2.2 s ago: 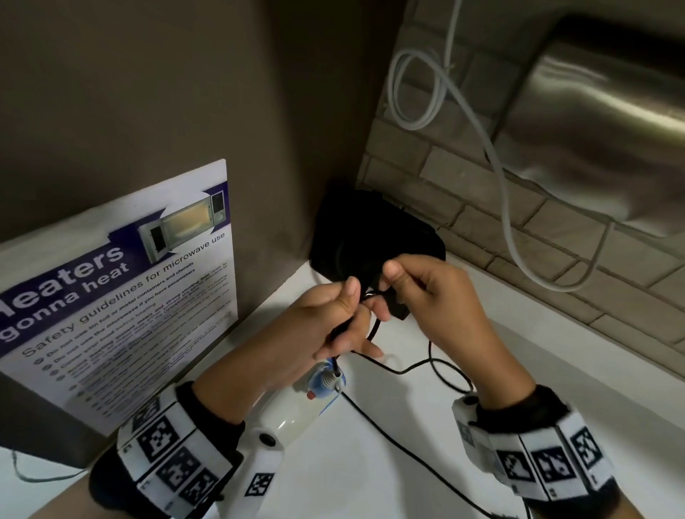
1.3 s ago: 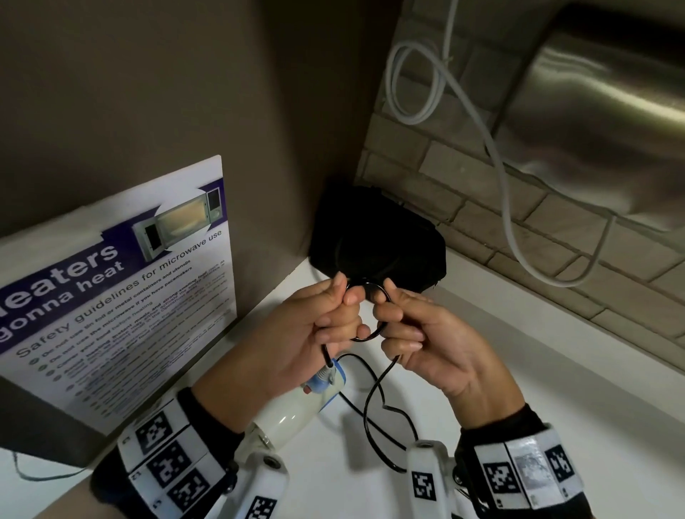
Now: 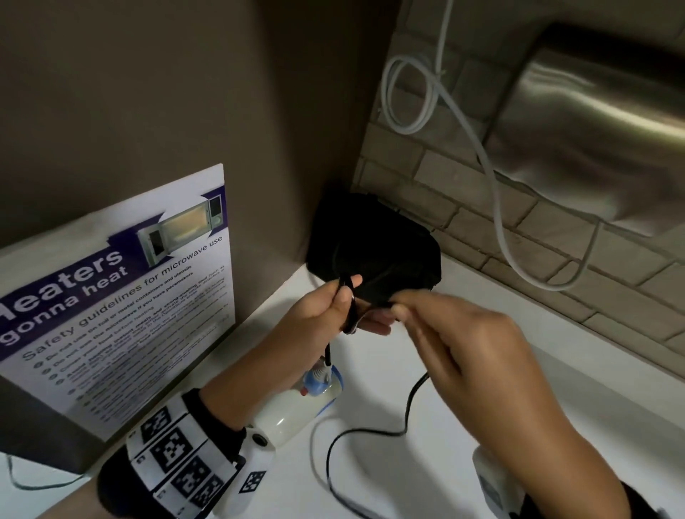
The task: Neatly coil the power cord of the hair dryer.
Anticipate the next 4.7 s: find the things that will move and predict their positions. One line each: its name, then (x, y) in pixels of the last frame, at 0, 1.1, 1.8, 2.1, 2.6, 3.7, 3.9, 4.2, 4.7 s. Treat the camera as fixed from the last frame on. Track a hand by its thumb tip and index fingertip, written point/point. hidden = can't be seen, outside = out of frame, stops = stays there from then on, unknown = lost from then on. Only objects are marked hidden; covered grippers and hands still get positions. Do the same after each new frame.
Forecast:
white and blue hair dryer with black cord: (305, 401) (297, 390) (307, 407) (306, 405) (301, 397) (307, 396) (308, 390) (308, 392) (306, 398)
left hand: (346, 287)/(378, 279) (321, 263)/(340, 247) (360, 305)/(391, 328) (366, 315)/(389, 308) (335, 279)/(351, 263) (362, 290)/(362, 326) (360, 281)/(360, 314) (360, 276)/(352, 311) (348, 279)/(354, 306)
right hand: (400, 317)/(386, 317) (341, 411)/(327, 379) (398, 268)/(394, 280) (380, 272)/(378, 291) (359, 359)/(342, 364) (396, 271)/(396, 292) (399, 277)/(394, 299) (395, 279)/(390, 310) (400, 290)/(374, 305)

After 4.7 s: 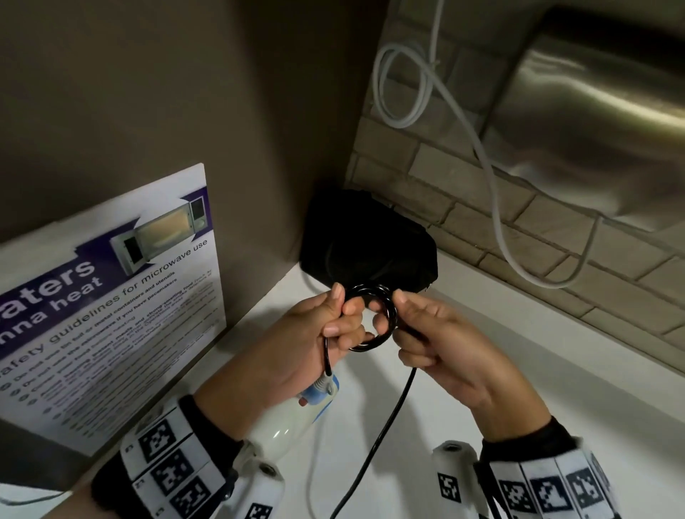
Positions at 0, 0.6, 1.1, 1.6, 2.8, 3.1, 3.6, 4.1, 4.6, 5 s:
white and blue hair dryer with black cord: (298, 411) (289, 398) (302, 416) (299, 413) (300, 408) (301, 407) (307, 421) stops
left hand: (340, 283)/(348, 312) (302, 257)/(314, 277) (353, 287)/(365, 325) (350, 285)/(351, 327) (324, 271)/(323, 299) (318, 272)/(343, 301) (364, 294)/(364, 340) (359, 286)/(355, 332) (359, 316)/(360, 340) (355, 315)/(362, 339)
right hand: (395, 293)/(369, 310) (369, 446)/(345, 395) (379, 341)/(364, 344) (392, 291)/(380, 320) (384, 352)/(364, 343) (373, 429)/(347, 390) (383, 303)/(389, 304) (379, 322)/(371, 341) (403, 298)/(396, 323) (400, 304)/(392, 327)

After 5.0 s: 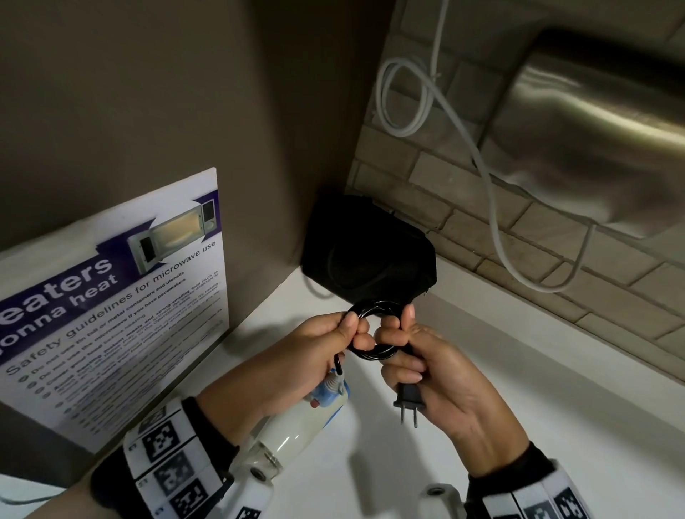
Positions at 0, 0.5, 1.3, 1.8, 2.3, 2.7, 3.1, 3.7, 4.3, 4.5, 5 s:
left hand: (359, 315)/(365, 338) (348, 333)/(348, 342) (352, 332)/(355, 350) (354, 322)/(360, 346) (350, 314)/(355, 338) (332, 294)/(349, 315) (345, 294)/(350, 320) (337, 273)/(324, 309) (349, 286)/(338, 317) (354, 297)/(333, 324) (339, 290)/(355, 308)
right hand: (402, 305)/(394, 327) (391, 317)/(387, 340) (389, 298)/(375, 309) (374, 315)/(370, 310) (357, 333)/(362, 305) (394, 379)/(385, 305) (375, 377)/(372, 330) (382, 337)/(362, 326) (369, 324)/(389, 345) (372, 334)/(384, 342) (416, 324)/(402, 332)

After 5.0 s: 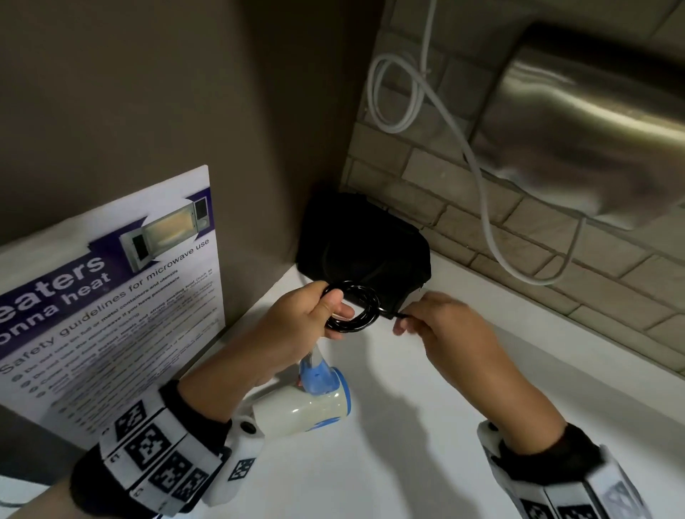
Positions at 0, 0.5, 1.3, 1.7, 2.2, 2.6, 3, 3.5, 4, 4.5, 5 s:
white and blue hair dryer with black cord: (306, 405) (309, 405) (297, 403) (301, 400) (307, 400) (318, 396) (314, 393) (304, 403) (308, 403) (284, 405) (292, 397)
left hand: (333, 285)/(349, 303) (341, 290)/(349, 317) (347, 295)/(362, 298) (359, 274)/(374, 287) (376, 274)/(385, 282) (375, 281)/(380, 270) (361, 271)/(362, 275) (381, 300)/(372, 275) (363, 273)/(355, 258) (380, 298)/(372, 269) (367, 277)/(371, 270)
right hand: (410, 318)/(396, 327) (391, 290)/(376, 286) (375, 292)/(365, 283) (374, 295)/(362, 292) (367, 308)/(360, 301) (362, 301)/(349, 283) (345, 337)/(356, 314) (365, 346)/(347, 333) (331, 343)/(310, 345) (330, 337)/(329, 365) (322, 358)/(311, 369)

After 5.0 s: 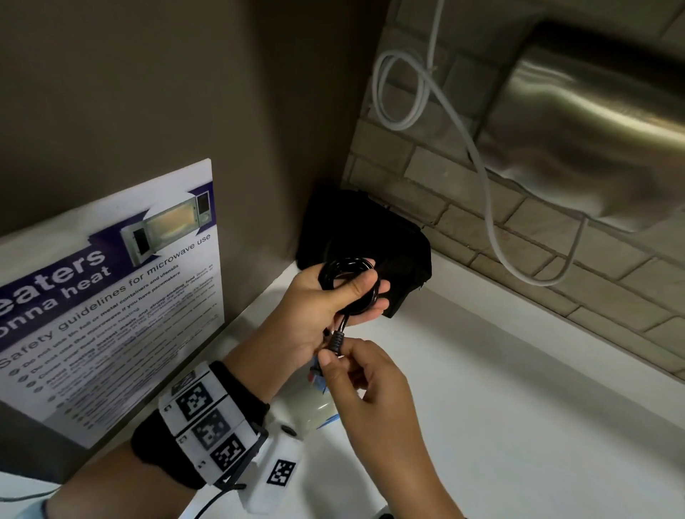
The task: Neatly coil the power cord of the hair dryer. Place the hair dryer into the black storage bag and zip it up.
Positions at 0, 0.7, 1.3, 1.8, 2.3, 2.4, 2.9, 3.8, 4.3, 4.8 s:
white and blue hair dryer with black cord: (309, 398) (313, 404) (319, 405) (376, 455) (400, 509) (399, 510) (382, 502) stops
black storage bag with handles: (366, 242) (366, 242) (366, 242) (366, 242) (366, 242) (366, 242) (366, 242) (374, 259) (340, 300) (313, 332)
left hand: (370, 275)/(374, 268) (351, 264)/(370, 273) (319, 380)/(336, 355) (385, 399)/(372, 396) (399, 437)/(395, 442) (396, 440)/(395, 445) (361, 411)/(367, 416) (357, 217)/(381, 216) (362, 168)/(380, 167) (330, 213)/(346, 198)
right hand: (324, 356)/(313, 367) (394, 305)/(387, 281) (397, 306)/(386, 304) (427, 350)/(419, 356) (427, 431)/(426, 431) (429, 436)/(427, 436) (432, 438)/(443, 422) (341, 385)/(349, 340) (368, 341)/(408, 293) (384, 350)/(382, 335)

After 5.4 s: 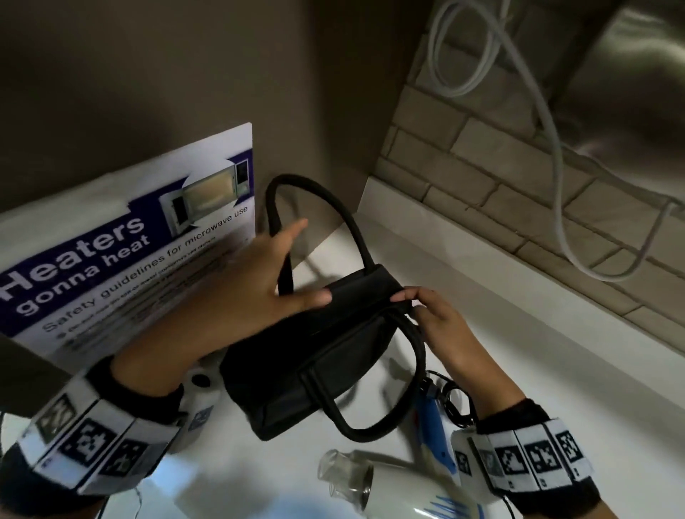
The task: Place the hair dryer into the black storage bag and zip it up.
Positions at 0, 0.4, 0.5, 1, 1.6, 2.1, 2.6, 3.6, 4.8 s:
white and blue hair dryer with black cord: (412, 489) (412, 489) (412, 489) (412, 489) (412, 489) (412, 489) (412, 489) (412, 489) (437, 513)
black storage bag with handles: (316, 351) (318, 349) (317, 350) (322, 350) (320, 344) (318, 340) (311, 346) (327, 327) (324, 334)
left hand: (330, 292)/(313, 219) (308, 313)/(298, 309) (304, 311)/(293, 311) (304, 321)/(292, 316) (294, 324)/(289, 317) (303, 286)/(291, 301) (300, 281)/(293, 298) (305, 291)/(310, 269) outside/(422, 504)
right hand: (414, 308)/(392, 298) (392, 285)/(387, 289) (393, 301)/(378, 294) (408, 310)/(395, 298) (388, 271)/(372, 263) (316, 317)/(309, 316) (297, 321)/(307, 327) (311, 420)/(293, 420) (457, 417)/(435, 404)

